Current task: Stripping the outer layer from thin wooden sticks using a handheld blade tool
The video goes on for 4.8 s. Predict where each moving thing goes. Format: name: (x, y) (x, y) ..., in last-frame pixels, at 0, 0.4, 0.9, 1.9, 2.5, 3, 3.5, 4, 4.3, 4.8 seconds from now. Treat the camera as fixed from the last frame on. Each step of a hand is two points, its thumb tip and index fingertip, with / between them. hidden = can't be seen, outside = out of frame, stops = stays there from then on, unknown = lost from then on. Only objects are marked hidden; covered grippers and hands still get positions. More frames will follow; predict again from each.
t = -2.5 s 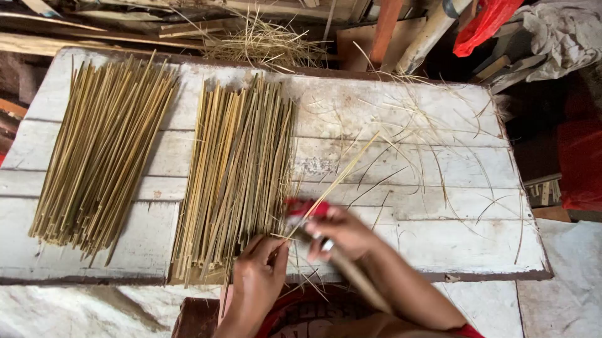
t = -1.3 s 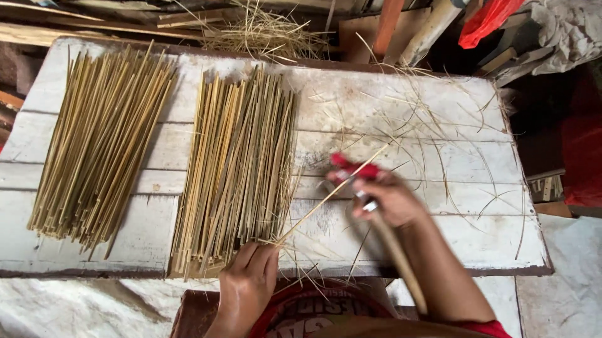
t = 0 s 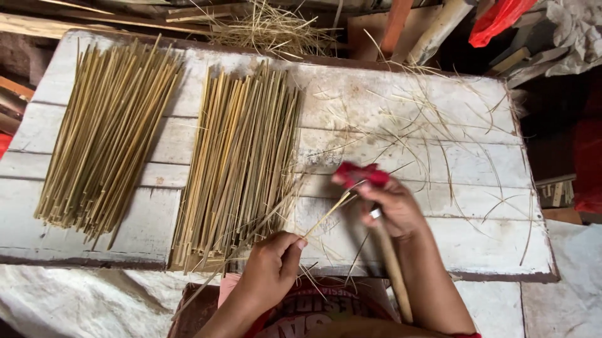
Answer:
wooden-handled knife: (387, 246) (387, 248) (388, 252) (414, 228) (339, 269) (368, 252) (389, 229) (396, 221) (374, 250) (388, 236)
thin bamboo stick: (310, 231) (190, 143) (208, 229) (323, 208) (308, 217) (305, 225) (308, 227) stops
left hand: (301, 244)/(303, 250) (214, 170)/(227, 166) (244, 215)/(242, 206) (283, 253)/(289, 245) (288, 243)/(296, 236) (286, 249)/(294, 251) (290, 260)/(299, 240) (292, 257)/(298, 239) (286, 258)/(299, 247) (288, 257)/(293, 251)
right hand: (361, 190)/(346, 178) (371, 195)/(360, 180) (400, 176)/(350, 178) (397, 159)/(384, 146) (306, 237)/(290, 225) (323, 201)/(311, 190) (360, 171)/(343, 160) (372, 160)/(361, 159) (331, 205)/(316, 182) (353, 181)/(343, 155)

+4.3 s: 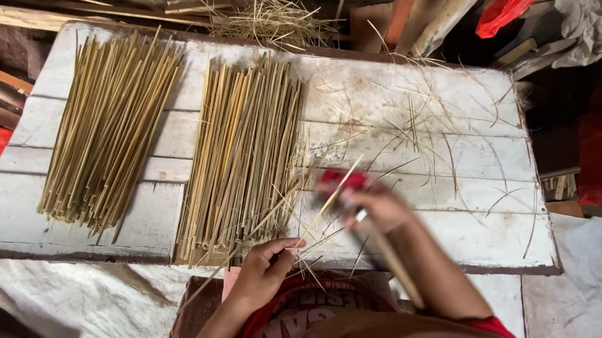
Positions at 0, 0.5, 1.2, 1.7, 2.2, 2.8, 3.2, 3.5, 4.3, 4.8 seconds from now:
wooden-handled knife: (380, 242) (394, 228) (411, 221) (380, 239) (411, 232) (345, 261) (352, 260) (354, 265) (413, 242) (381, 253)
thin bamboo stick: (311, 224) (314, 221) (312, 220) (293, 230) (285, 236) (268, 261) (267, 262) (281, 263) (284, 242) (277, 196)
left hand: (292, 251)/(304, 240) (293, 250)/(299, 244) (288, 247)/(290, 247) (286, 237)/(285, 242) (279, 241)/(278, 246) (293, 236)/(290, 219) (300, 234)/(295, 231) (305, 242)/(311, 243) (303, 232)/(305, 229) (280, 200)/(286, 192)
right hand: (337, 198)/(320, 174) (358, 174)/(348, 147) (396, 158)/(377, 137) (351, 182)/(337, 183) (394, 168)/(376, 148) (313, 229)/(307, 223) (321, 223)/(307, 200) (322, 234)/(302, 204) (397, 184)/(393, 175) (375, 184)/(335, 177)

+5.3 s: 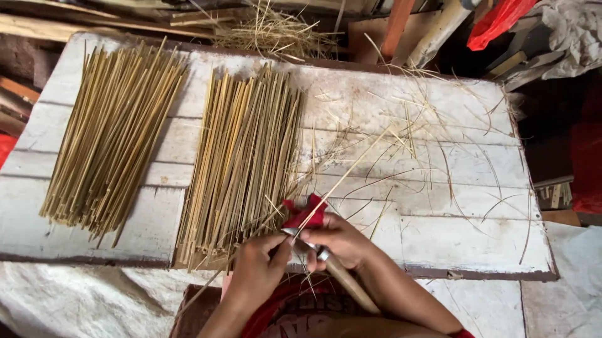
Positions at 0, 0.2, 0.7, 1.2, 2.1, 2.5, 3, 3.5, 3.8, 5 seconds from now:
wooden-handled knife: (337, 269) (394, 233) (377, 242) (346, 257) (290, 193) (272, 190) (358, 236) (380, 247) (373, 245) (387, 213)
thin bamboo stick: (334, 189) (332, 199) (333, 197) (333, 186) (148, 169) (132, 142) hidden hidden hidden hidden
left hand: (289, 241)/(298, 248) (278, 258)/(283, 256) (279, 251)/(278, 263) (283, 236)/(288, 237) (138, 209)/(135, 209) (118, 187)/(117, 186) (263, 237)/(256, 229) (266, 257)/(265, 248) (293, 247)/(293, 239) (266, 255)/(274, 248)
right hand: (303, 238)/(291, 233) (358, 181)/(343, 168) (339, 193)/(328, 180) (310, 223)/(296, 213) (223, 136)/(216, 131) (213, 141)/(208, 136) (333, 186)/(342, 198) (365, 197)/(357, 200) (346, 193)/(338, 183) (344, 156)/(326, 151)

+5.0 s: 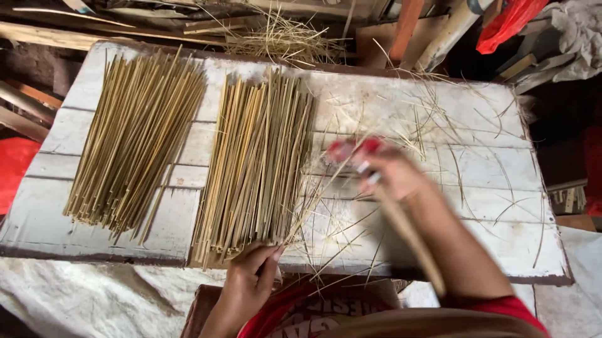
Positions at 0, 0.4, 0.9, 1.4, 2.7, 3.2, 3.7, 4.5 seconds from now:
wooden-handled knife: (397, 216) (438, 175) (418, 206) (372, 241) (403, 224) (370, 248) (362, 251) (399, 228)
thin bamboo stick: (321, 193) (307, 200) (332, 201) (321, 192) (333, 199) stops
left hand: (277, 256)/(285, 250) (272, 257)/(281, 240) (281, 268)/(290, 258) (283, 252)/(287, 245) (282, 261)/(285, 256) (284, 251)/(284, 247) (285, 238)/(282, 238) (273, 255)/(271, 248)
right hand: (354, 159)/(336, 155) (435, 103)/(410, 98) (387, 142)/(364, 126) (322, 195)/(307, 183) (363, 170)/(350, 164) (328, 205)/(312, 193) (325, 210)/(310, 197) (369, 174)/(364, 173)

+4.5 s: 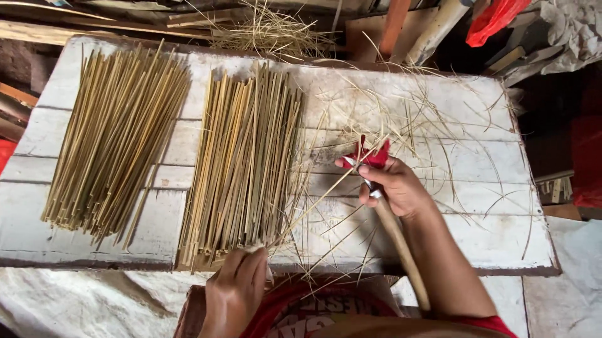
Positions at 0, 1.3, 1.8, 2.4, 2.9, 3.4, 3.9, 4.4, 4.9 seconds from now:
wooden-handled knife: (392, 227) (406, 249) (419, 254) (439, 252) (428, 259) (417, 220) (412, 228) (369, 263) (353, 272)
thin bamboo stick: (322, 197) (322, 238) (296, 126) (364, 172) (359, 212) (315, 220) (312, 221) (307, 228) (310, 234)
left hand: (264, 258)/(263, 250) (309, 255)/(316, 255) (298, 133)/(313, 130) (298, 160)/(313, 163) (342, 229)/(344, 211) (289, 254)/(294, 250) (286, 262)/(292, 239) (289, 259)/(296, 244) (289, 261)/(294, 250)
right hand: (361, 172)/(356, 172) (383, 183)/(363, 171) (406, 202)/(395, 184) (435, 191)/(427, 177) (413, 205)/(400, 182) (404, 153)/(388, 140) (385, 157)/(372, 144) (330, 209)/(326, 208) (318, 237)/(299, 227)

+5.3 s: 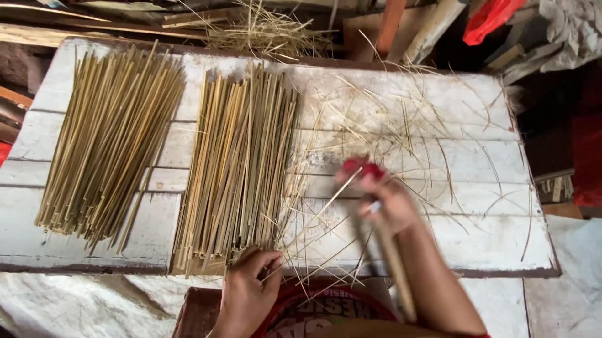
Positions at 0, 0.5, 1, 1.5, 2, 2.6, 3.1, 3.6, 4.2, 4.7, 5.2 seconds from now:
wooden-handled knife: (388, 246) (382, 252) (334, 275) (333, 273) (332, 266) (369, 250) (348, 262) (322, 276) (369, 246) (302, 200) (286, 196)
thin bamboo stick: (299, 235) (284, 248) (280, 251) (284, 246) (277, 242) (249, 276) (249, 274) (246, 274) (258, 266) (166, 164) hidden
left hand: (277, 265)/(280, 257) (277, 257)/(277, 251) (279, 250)/(279, 248) (281, 250)/(284, 244) (278, 243)/(278, 243) (281, 251)/(281, 246) (286, 244)/(285, 242) (265, 255)/(269, 244) (269, 261)/(275, 254) (164, 174)/(163, 174) (132, 144)/(108, 135)
right hand: (362, 179)/(347, 166) (345, 191)/(336, 174) (300, 242)/(290, 243) (297, 240)/(290, 237) (301, 238)/(293, 241) (339, 194)/(319, 185) (316, 224)/(299, 211) (288, 248)/(274, 241) (336, 195)/(320, 186) (235, 128)/(232, 121) (224, 142)/(217, 133)

